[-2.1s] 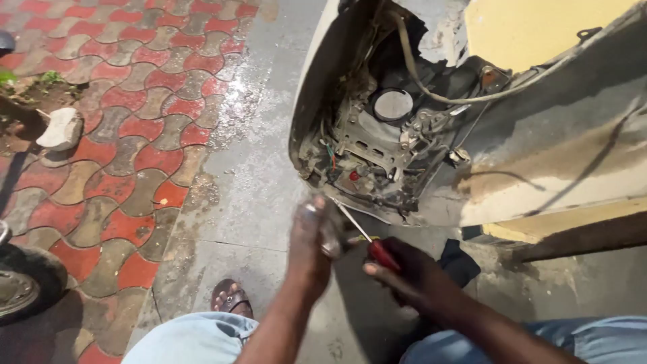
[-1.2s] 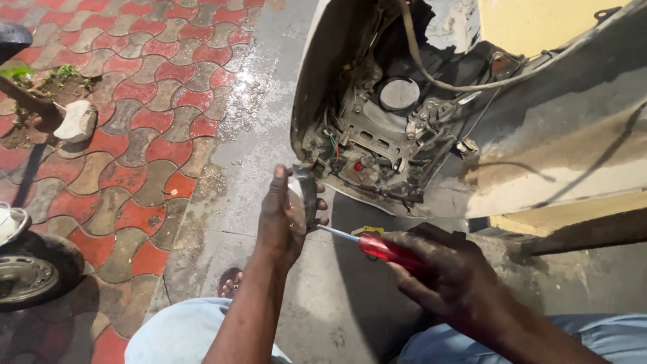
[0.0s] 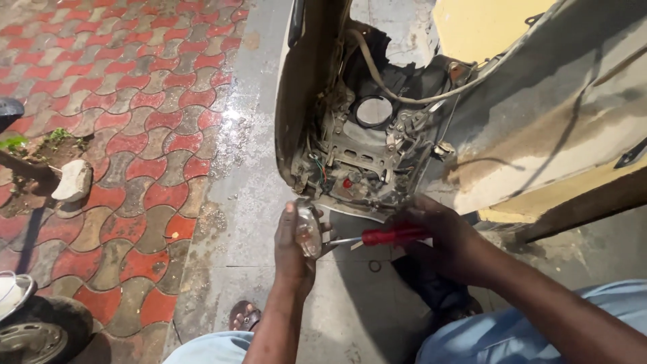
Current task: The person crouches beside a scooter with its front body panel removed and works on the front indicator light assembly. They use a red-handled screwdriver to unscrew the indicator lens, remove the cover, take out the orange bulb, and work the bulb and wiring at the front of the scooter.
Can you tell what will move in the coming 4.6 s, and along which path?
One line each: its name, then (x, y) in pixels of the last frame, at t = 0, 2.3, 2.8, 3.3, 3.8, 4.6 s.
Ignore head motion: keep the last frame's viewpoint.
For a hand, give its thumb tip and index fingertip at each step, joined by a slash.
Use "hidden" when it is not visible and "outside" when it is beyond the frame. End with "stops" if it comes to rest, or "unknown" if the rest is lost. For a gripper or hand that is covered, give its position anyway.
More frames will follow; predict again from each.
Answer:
red-handled screwdriver: (372, 238) (458, 213) (443, 216) (427, 208) (349, 224) (369, 220)
indicator light with clear lens and black housing: (308, 231) hidden hidden (277, 230) (279, 242) (312, 227)
left hand: (291, 206)/(309, 203) (582, 272)/(535, 221) (442, 328)/(406, 275) (251, 202)/(287, 205) (248, 223)/(285, 221) (288, 201)/(318, 211)
right hand: (397, 237)/(393, 223) (472, 199)/(468, 184) (461, 210)/(456, 188) (467, 193)/(461, 162) (378, 201)/(381, 186) (397, 205)/(403, 193)

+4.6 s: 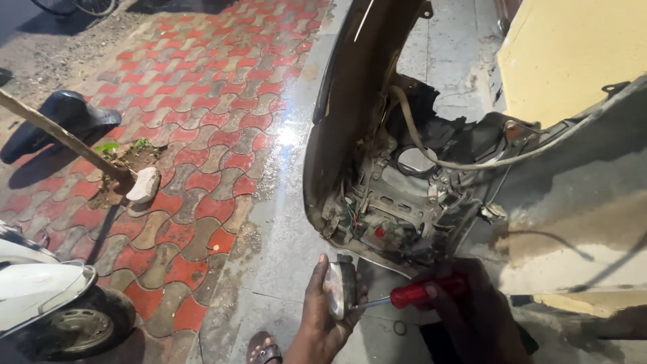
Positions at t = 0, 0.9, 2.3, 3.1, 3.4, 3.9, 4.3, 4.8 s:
red-handled screwdriver: (400, 297) (412, 301) (413, 297) (408, 287) (408, 288) (411, 290) (536, 251) (524, 253)
indicator light with clear lens and black housing: (340, 287) (348, 290) (350, 288) (342, 277) (338, 276) (336, 274) (325, 272) (334, 275)
left hand: (320, 256)/(349, 271) (337, 258)/(357, 268) (339, 256)/(356, 261) (333, 249)/(342, 244) (325, 249)/(338, 244) (318, 251)/(333, 242) (309, 246)/(318, 244) (318, 248)/(327, 245)
right hand: (434, 288)/(442, 274) (446, 306)/(444, 273) (438, 296)/(441, 266) (440, 279)/(436, 261) (440, 292)/(438, 262) (447, 269)/(450, 293) (590, 226)/(594, 250) (552, 239)/(559, 238)

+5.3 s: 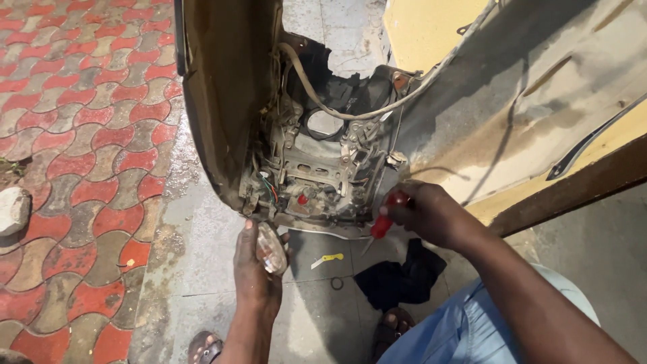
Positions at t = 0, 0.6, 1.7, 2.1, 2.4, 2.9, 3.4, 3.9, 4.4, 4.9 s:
red-handled screwdriver: (381, 226) (377, 206) (369, 212) (359, 216) (357, 215) (350, 225) (353, 223) (357, 218) (351, 229) (355, 234)
indicator light with clear lens and black housing: (271, 249) (323, 240) (303, 225) (300, 223) (298, 223) (293, 228) (291, 227) (294, 227) (288, 233) (295, 236)
left hand: (249, 223)/(264, 220) (315, 225)/(321, 216) (287, 209)/(314, 200) (285, 211)/(305, 201) (282, 211)/(302, 199) (288, 216)/(293, 202) (289, 217)/(287, 201) (290, 218)/(291, 202) (289, 224)/(286, 208) (295, 227)/(292, 210)
right hand: (387, 211)/(387, 208) (415, 166)/(407, 174) (396, 191)/(408, 182) (379, 201)/(396, 191) (376, 200)/(393, 192) (379, 227)/(376, 207) (375, 216)/(373, 200) (375, 206)/(375, 187) (370, 211)/(377, 216) (378, 221)/(381, 218)

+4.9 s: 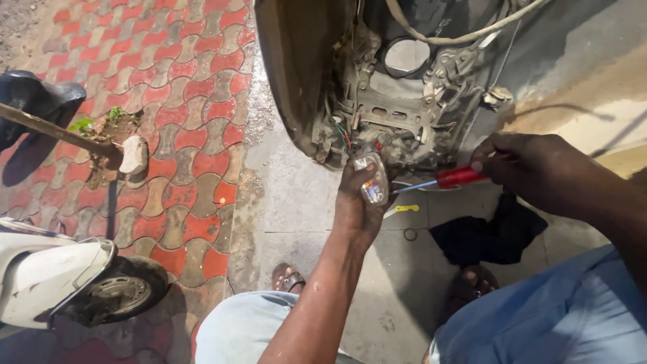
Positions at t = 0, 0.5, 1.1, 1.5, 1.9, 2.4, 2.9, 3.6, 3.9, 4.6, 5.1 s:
red-handled screwdriver: (445, 180) (444, 174) (473, 160) (422, 232) (419, 250) stops
indicator light with clear lens and black housing: (372, 178) (367, 178) (361, 169) (381, 168) (402, 182) (402, 187) (394, 181) (368, 202) (377, 191) (368, 197) (392, 183)
left hand: (373, 169)/(369, 149) (365, 167)/(366, 150) (339, 156)/(367, 141) (356, 146)/(374, 142) (391, 166)/(395, 175) (393, 166)/(391, 175) (373, 162)/(384, 174) (331, 176)/(372, 168) (343, 173)/(373, 163) (355, 169)/(379, 159) (359, 163)/(391, 154)
right hand: (477, 166)/(480, 162) (482, 166)/(473, 152) (522, 120)/(512, 130) (437, 227)/(434, 215) (421, 149)/(398, 171) (405, 160)/(404, 178) (400, 173)/(404, 171) (368, 220)/(379, 183) (374, 215)/(385, 177) (367, 219)/(371, 183) (416, 163)/(398, 178)

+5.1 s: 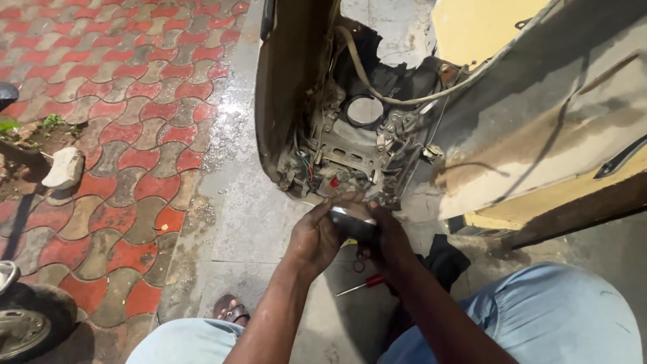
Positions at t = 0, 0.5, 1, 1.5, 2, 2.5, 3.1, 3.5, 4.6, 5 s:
red-handled screwdriver: (371, 282) (371, 282) (371, 282) (371, 282) (371, 282) (371, 282) (371, 282) (371, 282) (376, 279) (410, 209)
indicator light with clear lens and black housing: (353, 220) (334, 215) (352, 210) (337, 212) (365, 220) (389, 253) (417, 210) (356, 223) (316, 203) (317, 205)
left hand: (326, 199)/(354, 194) (311, 195)/(342, 182) (333, 196)/(353, 185) (355, 210)/(344, 187) (382, 247)/(357, 193) (409, 283)/(391, 236) (312, 194)/(349, 169) (302, 190)/(357, 179) (300, 177)/(333, 190) (306, 182)/(328, 192)
right hand: (374, 204)/(358, 217) (351, 238)/(352, 216) (364, 220)/(353, 204) (356, 227)/(352, 212) (394, 210)/(373, 219) (418, 186)/(400, 175) (404, 215)/(421, 180) (350, 236)/(353, 214) (376, 279)/(380, 267) (434, 227)/(441, 202)

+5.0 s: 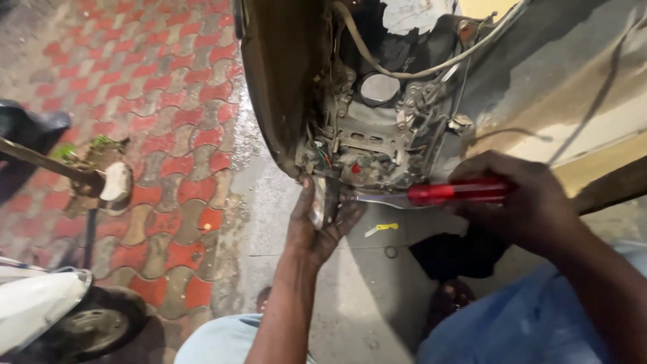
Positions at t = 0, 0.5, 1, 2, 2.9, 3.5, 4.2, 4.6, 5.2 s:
red-handled screwdriver: (425, 195) (410, 205) (407, 206) (421, 209) (431, 200) (429, 209) (466, 184) (454, 242) (457, 244)
indicator light with clear lens and black housing: (325, 201) (347, 200) (348, 201) (363, 209) (373, 214) (377, 216) (391, 212) (398, 214) (411, 222)
left hand: (309, 179)/(336, 185) (337, 184)/(351, 185) (340, 184)/(351, 185) (362, 192)/(367, 191) (390, 236)/(371, 189) (389, 245)/(372, 187) (403, 247)/(378, 183) (416, 248)/(387, 176) (420, 263)/(397, 179)
right hand: (452, 214)/(459, 184) (438, 208)/(460, 174) (427, 215)/(447, 180) (435, 221)/(436, 184) (436, 188)/(442, 174) (441, 206)/(451, 182) (482, 169)/(485, 148) (403, 202)/(406, 208) (409, 211)/(413, 210)

